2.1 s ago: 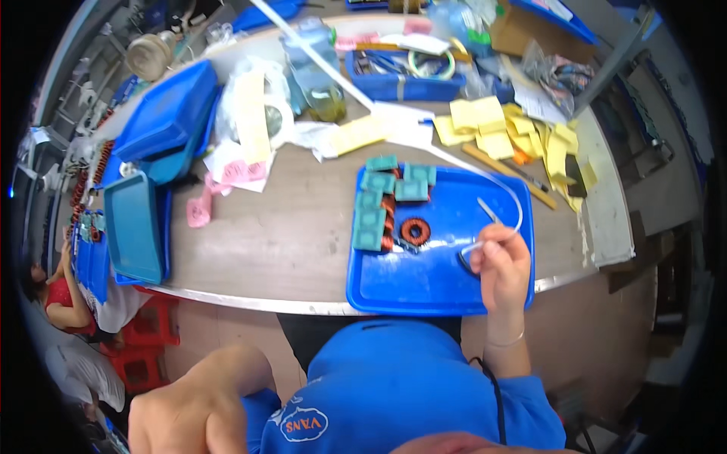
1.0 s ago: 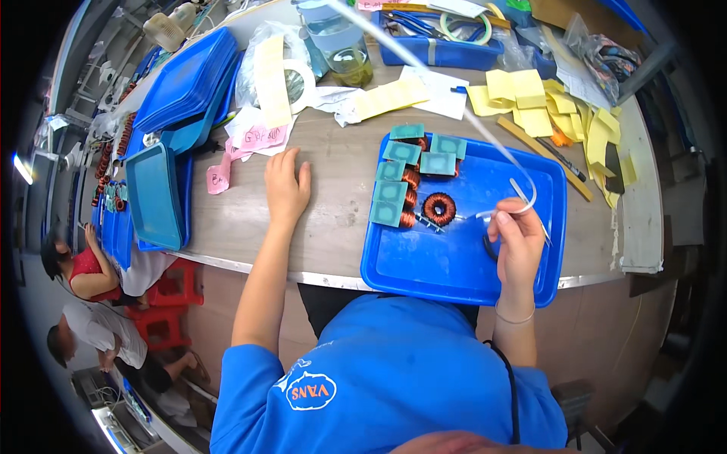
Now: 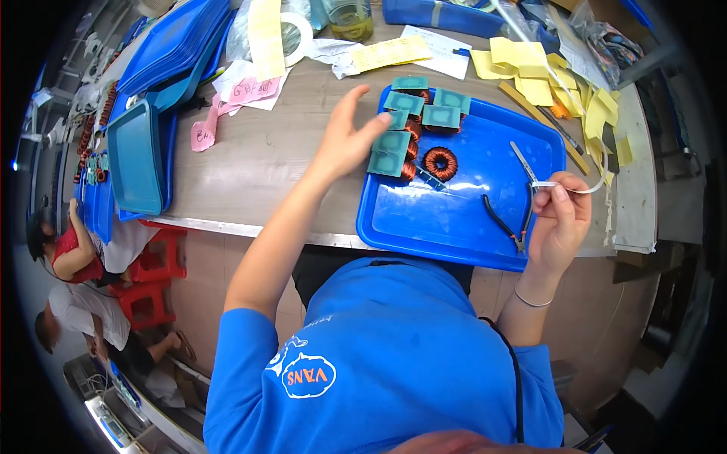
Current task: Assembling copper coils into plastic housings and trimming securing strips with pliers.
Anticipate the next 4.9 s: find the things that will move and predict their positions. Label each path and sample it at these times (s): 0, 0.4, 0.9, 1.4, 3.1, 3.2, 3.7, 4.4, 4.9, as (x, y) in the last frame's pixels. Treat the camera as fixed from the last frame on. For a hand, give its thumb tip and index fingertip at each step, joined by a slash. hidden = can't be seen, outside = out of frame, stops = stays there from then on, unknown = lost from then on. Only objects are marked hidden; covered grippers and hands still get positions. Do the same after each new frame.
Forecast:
long white strip: (545, 66) (578, 101) (546, 78) (356, 21) (242, 33) (241, 37) (241, 33) (239, 39) (412, 54)
blue pen: (462, 52) (462, 52) (462, 52) (462, 52) (501, 66) (500, 66) (496, 68) (491, 67) (438, 34)
copper coil on green base: (390, 166) (431, 178) (478, 192) (456, 222) stops
copper coil on green base: (395, 144) (423, 148) (442, 159) (460, 169) stops
copper coil on green base: (398, 121) (425, 129) (443, 138) (459, 146) stops
copper coil on green base: (403, 103) (422, 108) (470, 136) (461, 125) stops
copper coil on green base: (452, 101) (452, 101) (472, 105) (460, 106) stops
copper coil on green base: (441, 118) (441, 118) (499, 134) stops
copper coil on green base: (440, 165) (440, 165) (495, 165) hidden (493, 164) stops
left hand: (386, 119)/(364, 88) (437, 148)/(426, 110) (484, 160)/(476, 121) (446, 147)/(442, 129) (392, 96)/(369, 59) (391, 97)/(369, 59) (389, 97)/(367, 60) (369, 88)/(342, 53) (388, 173)/(400, 165)
right hand: (557, 187)/(561, 178) (568, 195)/(572, 187) (552, 185)/(557, 178) (491, 153)/(488, 139) (467, 61)/(472, 60) (466, 60)/(471, 60) (464, 62)/(467, 62) (486, 55)/(485, 48) (423, 171)/(415, 149)

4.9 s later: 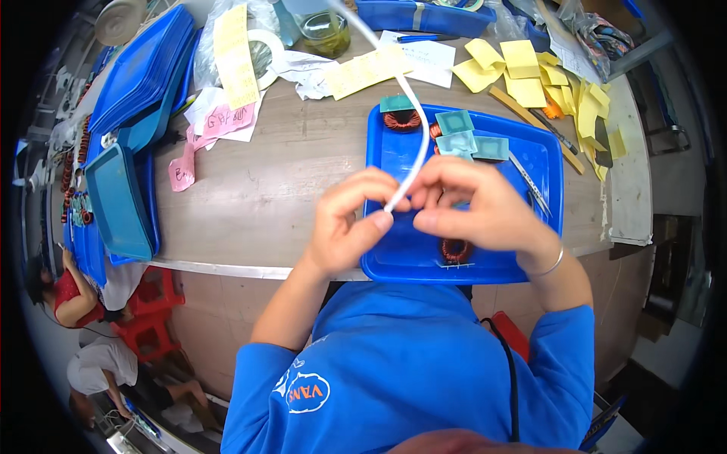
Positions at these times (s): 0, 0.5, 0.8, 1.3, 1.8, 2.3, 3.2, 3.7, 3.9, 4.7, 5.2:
long white strip: (400, 77) (278, 148) (356, 147) (360, 127) (369, 82) (356, 105) (301, 114) (433, 126) (445, 137) (576, 142) (578, 156)
empty blue tray: (139, 68) (139, 68) (139, 68) (139, 68) (139, 68) (130, 99) (108, 97) (224, 249) (272, 240) (210, 196) (220, 195)
left hand: (385, 217)/(397, 204) (367, 274)/(377, 257) (338, 256)/(345, 247) (334, 243)/(339, 237) (204, 219)/(195, 209) (114, 134)/(109, 129) unknown
right hand: (422, 213)/(411, 186) (393, 276)/(395, 267) (393, 289)/(399, 279) (411, 269)/(422, 262) (416, 251)/(423, 246) (393, 250)/(399, 244) (374, 279)/(386, 272) (449, 255)/(461, 248) (457, 257)/(469, 251) (548, 212)/(551, 208) (541, 232)/(552, 225)

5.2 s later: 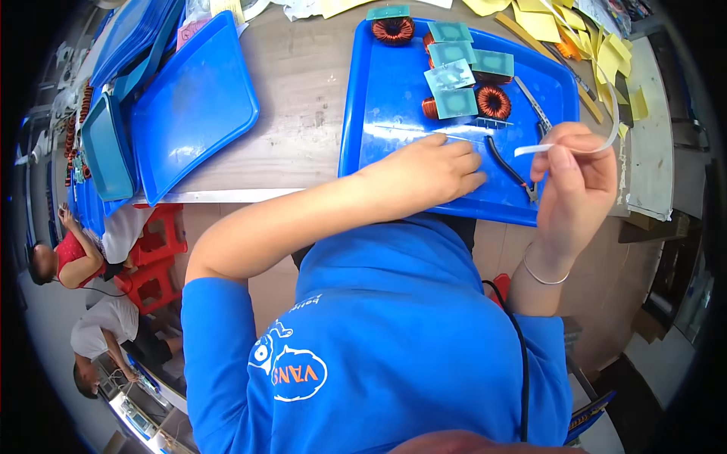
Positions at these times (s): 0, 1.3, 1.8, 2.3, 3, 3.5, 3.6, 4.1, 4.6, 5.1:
long white strip: (591, 57) (449, 66) (459, 76) (459, 82) (456, 80) (416, 79) (409, 75) (378, 60) (388, 68) (394, 69)
black and orange cutting pliers: (517, 176) (517, 176) (517, 176) (517, 176) (517, 176) (517, 176) (517, 176) (517, 176) (507, 178) (496, 152)
copper coil on green base: hidden (375, 177) (372, 175) (368, 175) (359, 173) (343, 168) (323, 162) (314, 153) (310, 144) (314, 146)
left hand: (454, 189)/(477, 178) (365, 230)/(377, 124) (372, 229)/(373, 119) (386, 224)/(370, 120) (379, 220)/(361, 118) (360, 220)/(346, 115) (337, 213)/(324, 111) (335, 178)/(314, 111) (325, 165)/(310, 104) (318, 162)/(318, 105)
right hand: (552, 147)/(565, 140) (415, 195)/(446, 138) (411, 197)/(441, 136) (411, 194)/(440, 144) (417, 168)/(435, 161) (433, 150)/(452, 102) (483, 138)/(507, 89) (554, 168)/(553, 158) (542, 173)/(537, 169) (513, 195)/(521, 150)

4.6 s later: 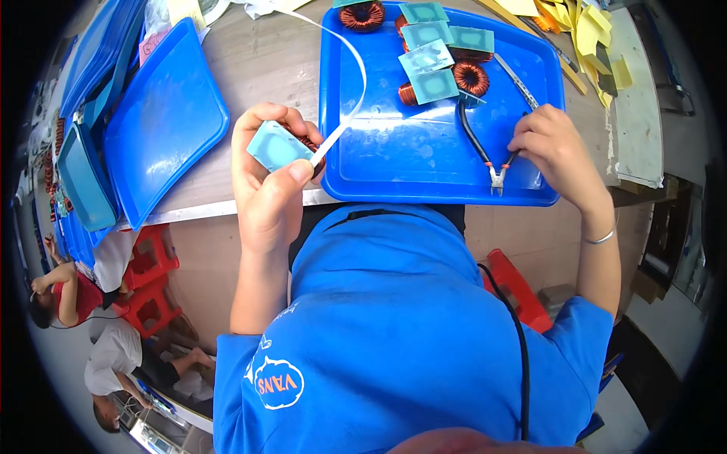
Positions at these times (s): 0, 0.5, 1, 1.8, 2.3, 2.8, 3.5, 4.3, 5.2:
long white strip: (358, 57) (365, 57) (341, 62) (324, 57) (340, 46) (298, 49) (329, 49) (332, 75) (335, 79)
black and orange cutting pliers: (496, 161) (487, 134) (492, 171) (375, 183) (384, 174) (408, 174) (460, 71) (426, 84) (428, 95)
copper coil on green base: (283, 149) (287, 150) (272, 164) (258, 172) (251, 173) (282, 193) (330, 201) (318, 178) (320, 184)
left hand: (300, 169)/(278, 106) (293, 168)/(286, 105) (313, 187)/(277, 118) (301, 184)/(254, 130) (288, 188)/(249, 122) (319, 173)/(315, 165) (369, 233)/(329, 143) (337, 225)/(308, 123) (348, 222)/(316, 138)
right hand: (530, 151)/(524, 147) (502, 175)/(506, 128) (505, 201)/(477, 151) (376, 209)/(344, 156) (386, 202)/(356, 161) (383, 207)/(372, 157) (402, 142)/(400, 67) (374, 155)/(369, 87) (363, 161)/(367, 95)

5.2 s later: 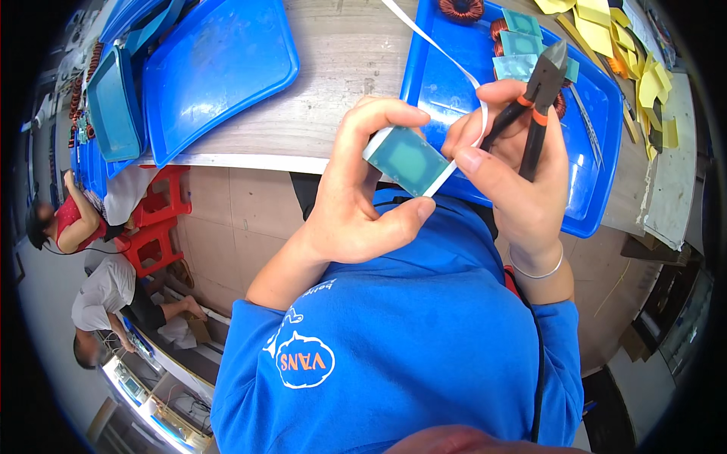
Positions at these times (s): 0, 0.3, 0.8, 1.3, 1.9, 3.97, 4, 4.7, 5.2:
long white strip: (454, 62) (461, 59) (434, 50) (427, 37) (407, 45) (478, 3) (483, 0) (624, 49) (541, 50)
black and orange cutting pliers: (532, 108) (536, 106) (510, 151) (455, 178) (457, 184) (587, 142) (590, 148) (627, 135) (573, 114)
copper coil on green base: (408, 161) (407, 160) (360, 141) (353, 147) (367, 159) (451, 152) (452, 148) (432, 151) (432, 151)
copper coil on green base: (461, 8) (461, 8) (461, 8) (461, 8) (461, 8) (461, 8) (461, 8) (423, 3) (425, 149)
left hand: (423, 207)/(419, 113) (419, 205)/(412, 108) (401, 184)/(371, 96) (394, 164)/(366, 113) (400, 171)/(383, 130) (481, 181)/(493, 160) (484, 178)/(499, 154) (434, 20)/outside (447, 210)/(423, 87)
right hand: (463, 151)/(481, 88) (465, 147)/(484, 84) (481, 178)/(488, 120) (460, 196)/(442, 150) (462, 198)/(443, 158) (527, 158)/(559, 117) (531, 156)/(566, 118) (578, 147)/(604, 99) (508, 148)/(525, 78)

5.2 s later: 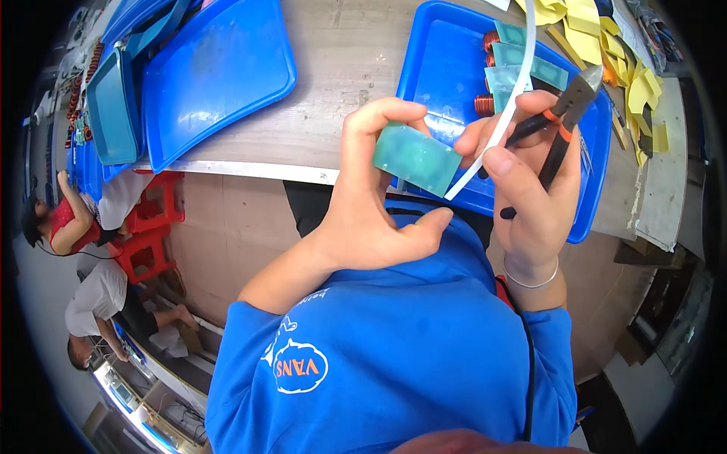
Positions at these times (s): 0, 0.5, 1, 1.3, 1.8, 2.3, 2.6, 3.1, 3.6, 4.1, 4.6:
long white strip: (528, 62) (530, 71) (534, 68) (521, 70) (490, 69) (499, 68) (529, 68) (484, 51) (538, 55) (514, 59) (503, 71)
black and orange cutting pliers: (559, 123) (560, 129) (557, 135) (545, 131) (470, 186) (461, 189) (474, 187) (523, 158) (566, 108) (550, 110) (537, 129)
copper coil on green base: (417, 159) (421, 162) (421, 162) (420, 167) (365, 156) (371, 164) (361, 156) (383, 181) (415, 194) (415, 145) (412, 159)
left hand: (439, 218)/(416, 100) (433, 214)/(423, 112) (440, 208)/(423, 118) (439, 210)/(428, 125) (406, 173)/(381, 125) (401, 177)/(388, 138) (399, 176)/(400, 124) (424, 169)/(424, 160) (442, 228)/(436, 129) (412, 175)/(396, 80) (421, 219)/(419, 102)
right hand: (496, 157)/(513, 89) (491, 161)/(513, 96) (480, 157)/(507, 101) (477, 151)/(501, 99) (466, 203)/(461, 160) (462, 203)/(450, 166) (467, 206)/(456, 168) (467, 200)/(489, 142) (508, 141)/(527, 88) (496, 142)/(509, 89) (468, 157)/(493, 108)

